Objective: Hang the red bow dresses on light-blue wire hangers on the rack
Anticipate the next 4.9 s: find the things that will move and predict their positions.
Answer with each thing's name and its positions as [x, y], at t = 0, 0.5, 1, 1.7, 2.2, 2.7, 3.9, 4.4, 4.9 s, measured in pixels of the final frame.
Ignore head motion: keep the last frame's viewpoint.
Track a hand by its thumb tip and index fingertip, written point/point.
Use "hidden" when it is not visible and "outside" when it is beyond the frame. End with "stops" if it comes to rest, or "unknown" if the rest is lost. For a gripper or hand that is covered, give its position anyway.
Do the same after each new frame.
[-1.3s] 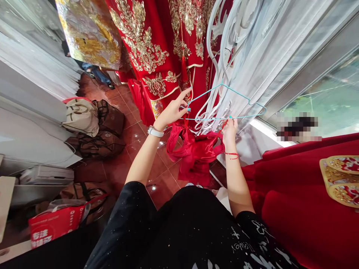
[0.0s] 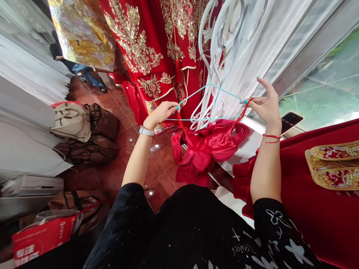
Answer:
red bow dress: [204, 148] [199, 149] [201, 149] [196, 147] [198, 147] [200, 146] [208, 144] [208, 141] [206, 143]
left hand: [178, 108]/[177, 114] [179, 109]/[182, 112] [181, 147]/[181, 143] [163, 124]/[153, 111] [178, 110]/[179, 93] [185, 117]/[187, 113] [186, 105]/[188, 103] stops
right hand: [247, 107]/[255, 81] [235, 110]/[237, 101] [191, 114]/[190, 117] [193, 116]/[194, 120] [193, 116]/[193, 121] [195, 116]/[193, 121] [260, 116]/[263, 113] [255, 97]/[256, 95] [239, 108]/[245, 98]

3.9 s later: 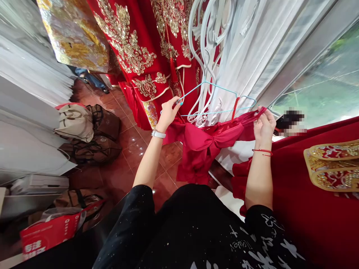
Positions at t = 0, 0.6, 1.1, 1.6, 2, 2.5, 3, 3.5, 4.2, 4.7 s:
red bow dress: [204, 143] [204, 140] [201, 142] [196, 141] [194, 142] [196, 141] [193, 139] [198, 141] [205, 140] [206, 138]
left hand: [181, 104]/[183, 103] [180, 105]/[183, 103] [179, 106]/[182, 104] [164, 122]/[157, 110] [168, 117]/[164, 112] [164, 117]/[162, 116] [178, 108]/[177, 105] [180, 104]/[175, 102] [212, 112]/[209, 105] [232, 111]/[229, 113]
right hand: [257, 114]/[260, 111] [251, 95]/[252, 93] [235, 106]/[241, 96] [218, 119]/[216, 117] [175, 117]/[182, 110] [172, 115]/[173, 116] [176, 118]/[177, 121] [239, 115]/[240, 112] [253, 103]/[252, 102] [250, 101]/[247, 103]

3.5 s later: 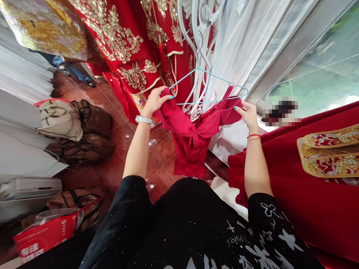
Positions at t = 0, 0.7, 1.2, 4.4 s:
red bow dress: [194, 134] [201, 133] [202, 131] [193, 136]
left hand: [174, 95]/[168, 93] [207, 103]/[204, 95] [228, 102]/[225, 104] [171, 95]/[161, 82]
right hand: [235, 106]/[236, 103] [250, 93]/[248, 92] [247, 90]/[244, 93] [228, 102]/[244, 85]

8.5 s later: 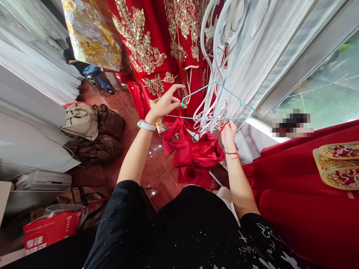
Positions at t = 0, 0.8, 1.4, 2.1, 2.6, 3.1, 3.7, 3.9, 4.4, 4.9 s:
red bow dress: [193, 152] [208, 148] [212, 148] [206, 150] [202, 152] [198, 150] [202, 148] [204, 146] [206, 148] [209, 147]
right hand: [225, 118]/[222, 120] [256, 107]/[256, 109] [248, 102]/[248, 102] unknown

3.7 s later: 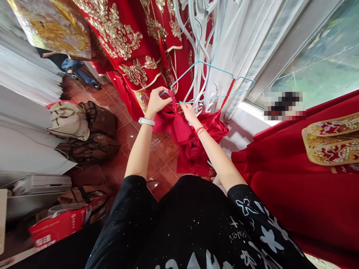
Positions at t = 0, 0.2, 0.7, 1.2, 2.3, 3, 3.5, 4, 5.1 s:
red bow dress: [192, 137] [193, 136] [196, 137] [198, 136] [202, 132] [192, 126] [192, 126] [188, 130] [194, 131]
left hand: [173, 99]/[168, 95] [169, 100]/[166, 98] [168, 98]/[162, 100] [168, 99]/[163, 95] [232, 94]/[232, 96] [193, 132]/[195, 129] [161, 144]/[156, 140] [162, 108]/[160, 105] [176, 91]/[172, 86]
right hand: [176, 98]/[178, 109] [178, 101]/[178, 109] [226, 131]/[226, 130] [246, 107]/[244, 107] [237, 76]/[239, 74] unknown

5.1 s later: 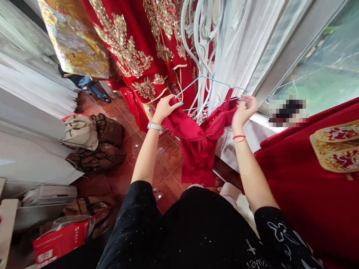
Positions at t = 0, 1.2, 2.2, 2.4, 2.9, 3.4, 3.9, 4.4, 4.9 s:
red bow dress: [200, 139] [208, 135] [199, 137] [199, 139] [197, 141] [199, 137] [198, 141] [198, 137] [195, 150]
light-blue wire hanger: [203, 94] [201, 95] [200, 91] [201, 92] [201, 92] [203, 94] [199, 97] [198, 95] [185, 93]
left hand: [183, 102]/[179, 98] [227, 107]/[227, 109] [169, 97]/[165, 92] [179, 102]/[170, 96] [171, 104]/[170, 101] [156, 102]/[157, 96] [155, 107]/[159, 102] [153, 106]/[156, 102] [158, 127]/[158, 124]
right hand: [231, 100]/[229, 93] [244, 90]/[242, 88] unknown

